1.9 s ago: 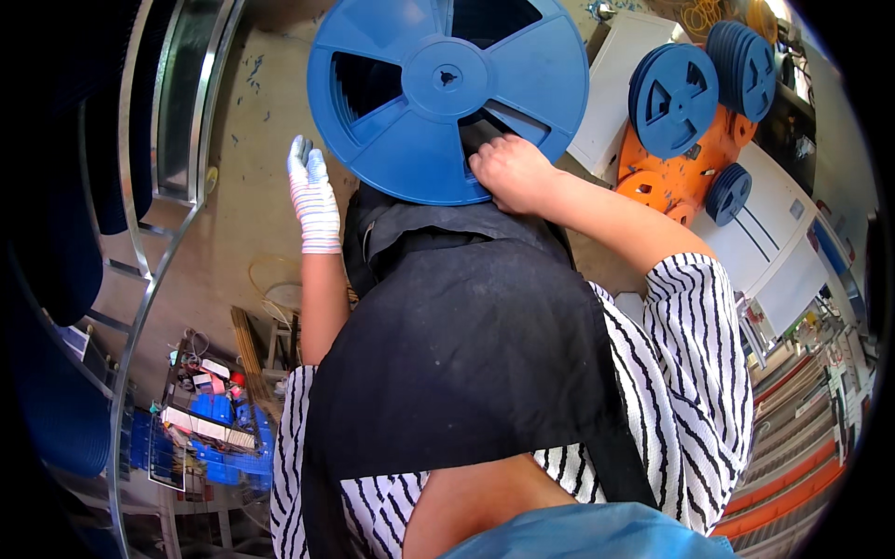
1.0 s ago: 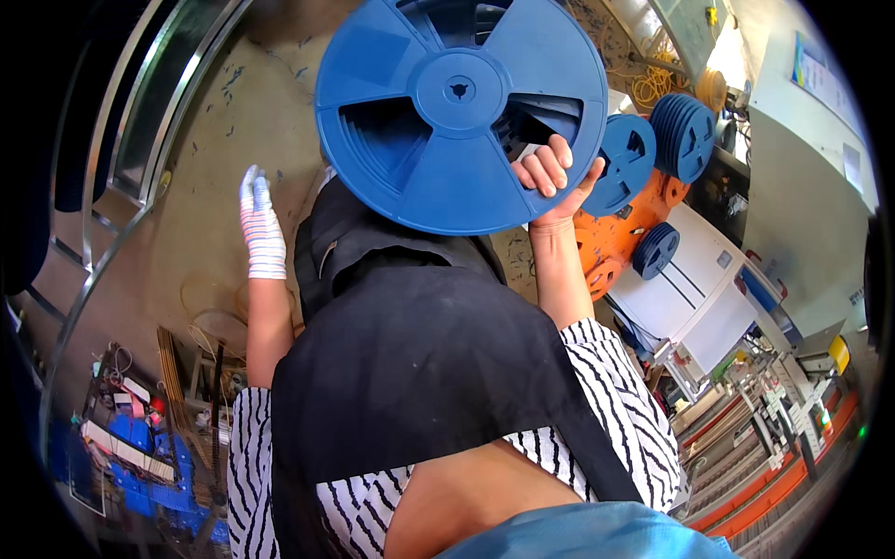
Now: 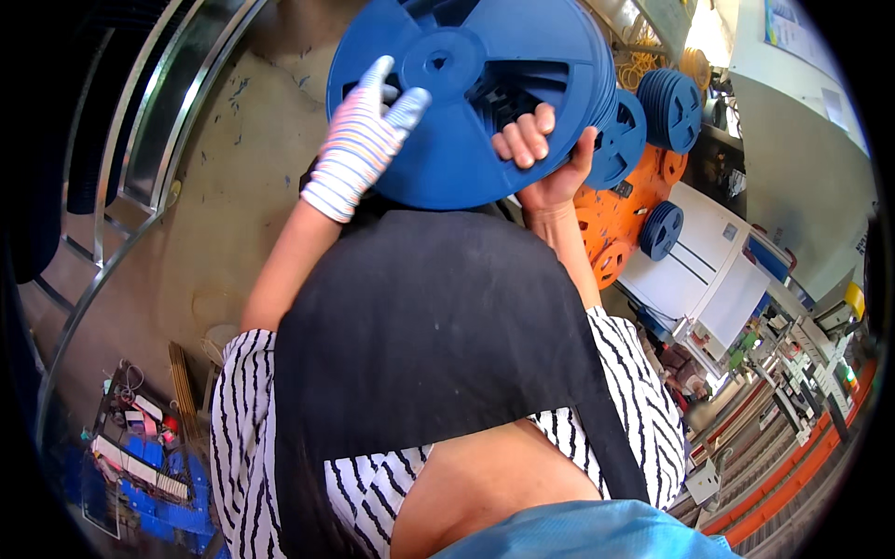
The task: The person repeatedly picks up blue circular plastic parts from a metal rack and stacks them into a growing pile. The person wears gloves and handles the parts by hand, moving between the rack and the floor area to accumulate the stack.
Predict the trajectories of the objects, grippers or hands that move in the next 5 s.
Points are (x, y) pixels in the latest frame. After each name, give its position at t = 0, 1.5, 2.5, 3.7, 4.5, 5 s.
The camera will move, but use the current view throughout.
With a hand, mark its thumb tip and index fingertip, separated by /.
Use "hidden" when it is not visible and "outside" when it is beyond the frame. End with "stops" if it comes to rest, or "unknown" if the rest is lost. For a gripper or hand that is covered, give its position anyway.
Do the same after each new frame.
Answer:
stack of blue plastic reels: (464, 77) (453, 74) (470, 72) (587, 226) (561, 260) (566, 254)
single blue plastic reel: (442, 67) (148, 162) (227, 96) (559, 76) (629, 124) (599, 137)
left hand: (430, 102)/(386, 68) (147, 234)/(182, 137) (246, 107)/(250, 98) (547, 87)/(569, 67) (638, 114)/(629, 137) (537, 64)/(517, 80)
right hand: (602, 133)/(549, 130) (610, 155)/(571, 156) (608, 159)/(565, 159) (594, 288)/(593, 276) (560, 320)/(561, 310) (559, 305)/(560, 294)

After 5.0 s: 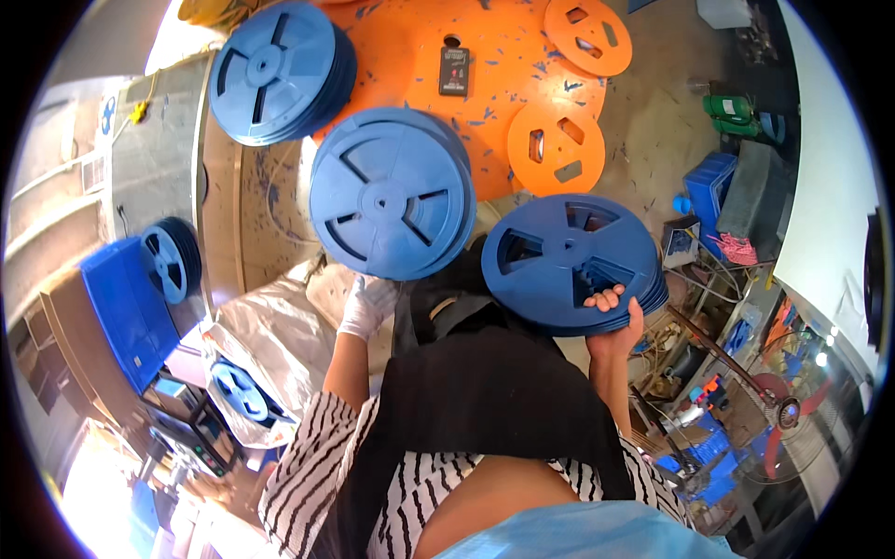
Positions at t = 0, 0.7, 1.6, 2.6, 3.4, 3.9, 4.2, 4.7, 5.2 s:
stack of blue plastic reels: (573, 259) (569, 297) (603, 252) (597, 301) (590, 298) stops
small dark-bladed knife: hidden (488, 5) (592, 169) (589, 249) (583, 248) (578, 247) (579, 250) (577, 251) (570, 249)
left hand: (357, 275)/(382, 276) outside (563, 144)/(587, 139) (551, 248)/(587, 239) (544, 246)/(582, 235) (529, 254)/(578, 232) (535, 268)/(575, 240) (551, 272)/(547, 255) (531, 256)/(544, 234)
right hand: (634, 299)/(622, 289) (622, 352)/(607, 343) (663, 283)/(635, 280) (635, 287)/(611, 292) stops

